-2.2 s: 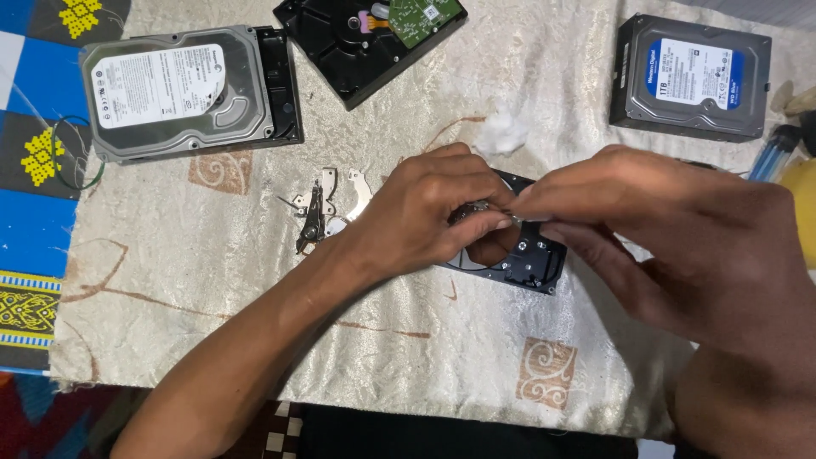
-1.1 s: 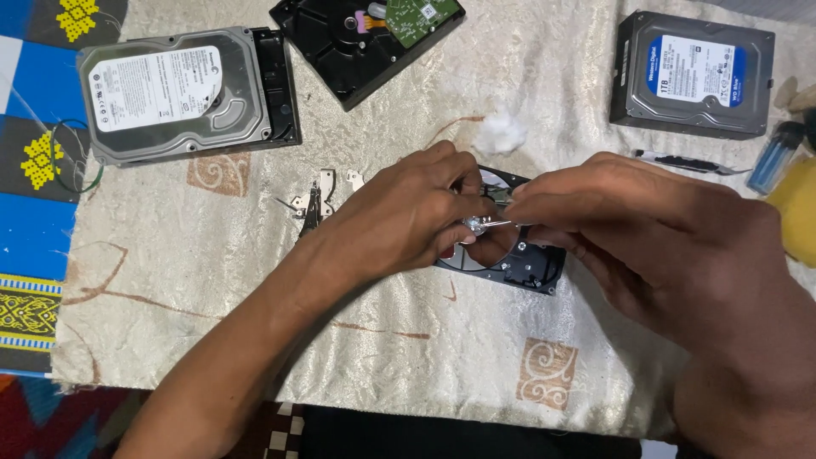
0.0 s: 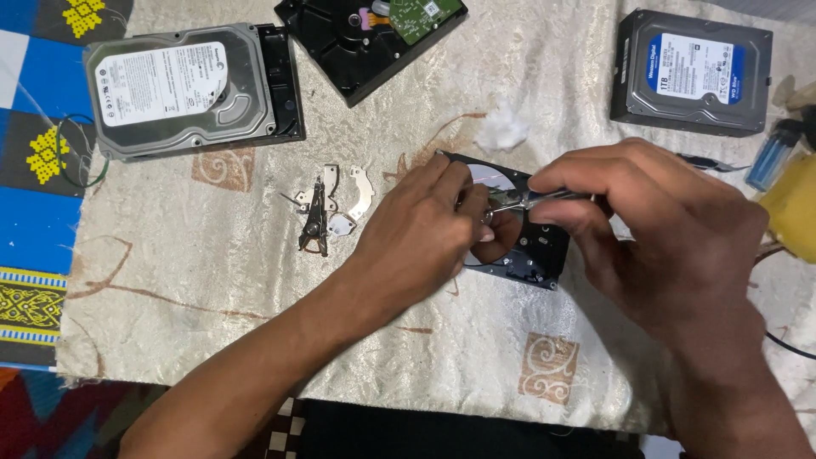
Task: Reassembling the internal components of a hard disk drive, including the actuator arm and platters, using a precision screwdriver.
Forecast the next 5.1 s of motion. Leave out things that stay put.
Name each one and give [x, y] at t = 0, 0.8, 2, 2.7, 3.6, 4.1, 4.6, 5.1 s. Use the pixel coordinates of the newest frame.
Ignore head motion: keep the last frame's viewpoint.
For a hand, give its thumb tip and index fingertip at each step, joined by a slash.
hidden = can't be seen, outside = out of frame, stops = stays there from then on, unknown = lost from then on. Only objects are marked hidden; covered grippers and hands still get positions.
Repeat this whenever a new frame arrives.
blue-handled precision screwdriver: [535, 199] [520, 206] [501, 218] [497, 228] [501, 219] [513, 225] [702, 224] [769, 202]
left hand: [476, 220]/[471, 198] [455, 225]/[496, 204] [441, 222]/[498, 218] [436, 227]/[497, 216] [455, 224]/[487, 216] [452, 222]/[463, 227] [477, 234]/[472, 193] [475, 236]/[468, 211]
right hand: [542, 205]/[536, 189] [561, 197]/[521, 185] [545, 241]/[510, 220] [625, 254]/[498, 274] [545, 221]/[522, 229] [532, 210]/[512, 224] [752, 215]/[751, 174] [806, 190]/outside

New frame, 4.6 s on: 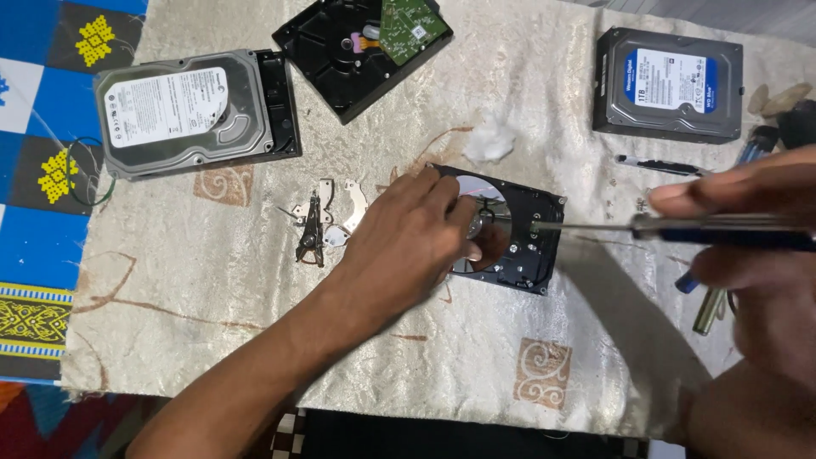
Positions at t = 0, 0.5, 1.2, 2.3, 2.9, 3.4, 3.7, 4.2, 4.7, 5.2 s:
blue-handled precision screwdriver: [676, 229] [741, 207] [772, 210] [698, 246] [656, 243] hidden hidden hidden hidden hidden
left hand: [467, 245]/[462, 205] [466, 246]/[458, 222] [638, 228]/[632, 215] [463, 222]/[455, 234] [443, 238]/[490, 222] [456, 236]/[475, 207] [454, 244]/[480, 199] [457, 245]/[476, 202] [451, 242]/[470, 206] [448, 247]/[476, 203]
right hand: [721, 220]/[718, 182] [775, 195]/[807, 169] [780, 198]/[789, 179] [748, 203]/[742, 240] [673, 217]/[672, 198] [596, 217]/[563, 214] [476, 239]/[469, 221] [467, 240]/[459, 219] [464, 235]/[460, 220] [567, 205]/[525, 180]

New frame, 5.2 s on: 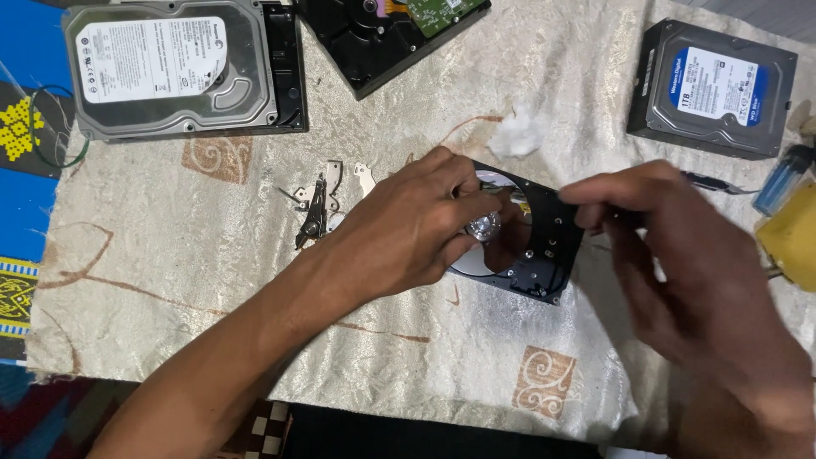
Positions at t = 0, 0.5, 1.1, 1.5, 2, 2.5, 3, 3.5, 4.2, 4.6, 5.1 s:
blue-handled precision screwdriver: hidden [684, 269] [658, 256] [646, 247] [531, 256] [528, 250] [527, 246] [539, 241] [528, 255] [547, 244] [528, 256]
left hand: [468, 248]/[504, 204] [486, 235]/[489, 230] [490, 227]/[491, 221] [482, 230]/[493, 221] [473, 245]/[500, 209] [474, 245]/[499, 213] [473, 246]/[501, 207] [471, 245]/[500, 208] [474, 244]/[498, 210] [473, 243]/[501, 206] [474, 246]/[504, 207]
right hand: [615, 222]/[572, 190] [640, 252]/[611, 232] [608, 255]/[598, 223] [623, 230]/[603, 216] [515, 262]/[495, 241] [494, 253]/[500, 234] [493, 245]/[502, 228] [505, 248]/[507, 225] [501, 263]/[492, 238] [510, 263]/[500, 231] [501, 256]/[486, 227]

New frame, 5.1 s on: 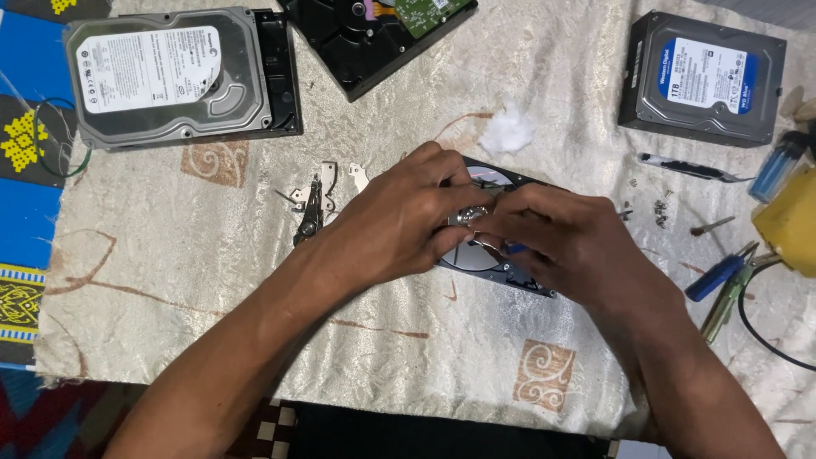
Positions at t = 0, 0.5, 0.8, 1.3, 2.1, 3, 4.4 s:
blue-handled precision screwdriver: [519, 249] [528, 243] [542, 233] [528, 222] [523, 238] [519, 232] [513, 228]
right hand: [494, 250]/[476, 221] [500, 253]/[487, 227] [505, 244]/[501, 220] [485, 241]/[489, 225] [510, 255]/[481, 220] [502, 258]/[487, 226] [498, 255]/[486, 235]

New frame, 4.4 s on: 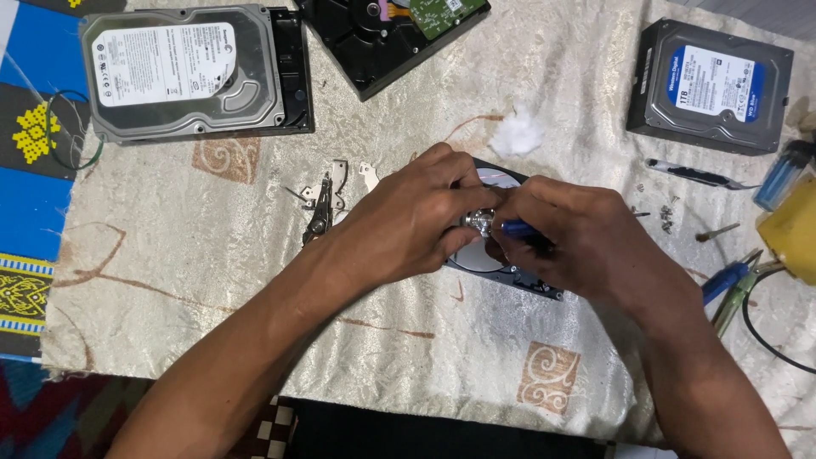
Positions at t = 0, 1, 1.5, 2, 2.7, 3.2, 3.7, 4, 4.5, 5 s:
blue-handled precision screwdriver: [523, 229] [645, 238] [574, 235] [560, 235] [560, 248] [561, 252] [550, 235] [548, 235] [549, 225] [556, 234]
left hand: [475, 245]/[499, 202] [487, 238]/[519, 212] [491, 235]/[501, 217] [491, 236]/[500, 221] [492, 237]/[500, 222] [491, 235]/[501, 220] [484, 230]/[499, 222] [487, 233]/[515, 215] [536, 242]/[542, 218] [532, 248]/[537, 217]
right hand: [507, 256]/[496, 236] [637, 248]/[630, 214] [587, 242]/[590, 220] [572, 241]/[576, 223] [563, 260]/[557, 235] [587, 259]/[557, 238] [536, 249]/[569, 216] [493, 240]/[592, 232] [552, 269]/[579, 174] [598, 253]/[568, 223]

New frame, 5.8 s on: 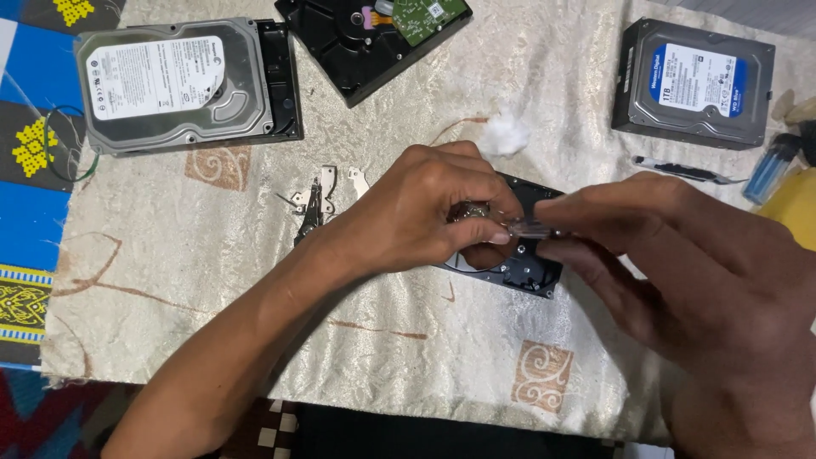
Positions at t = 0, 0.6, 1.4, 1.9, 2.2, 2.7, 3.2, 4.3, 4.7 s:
blue-handled precision screwdriver: [528, 229] [517, 234] [527, 235] [521, 231] [517, 233] [509, 229] [494, 260] [425, 267] [427, 338]
left hand: [512, 240]/[515, 222] [514, 240]/[518, 230] [516, 239]/[514, 235] [458, 250]/[501, 209] [473, 245]/[500, 207] [474, 236]/[500, 204] [464, 221]/[491, 214] [480, 242]/[486, 217] [486, 245]/[486, 217]
right hand: [542, 245]/[545, 215] [528, 260]/[524, 243] [504, 276]/[584, 234] [519, 261]/[515, 220] [528, 244]/[507, 222] [473, 251]/[527, 202] [507, 266]/[485, 241] [480, 269]/[522, 191] [457, 362]/[456, 327]

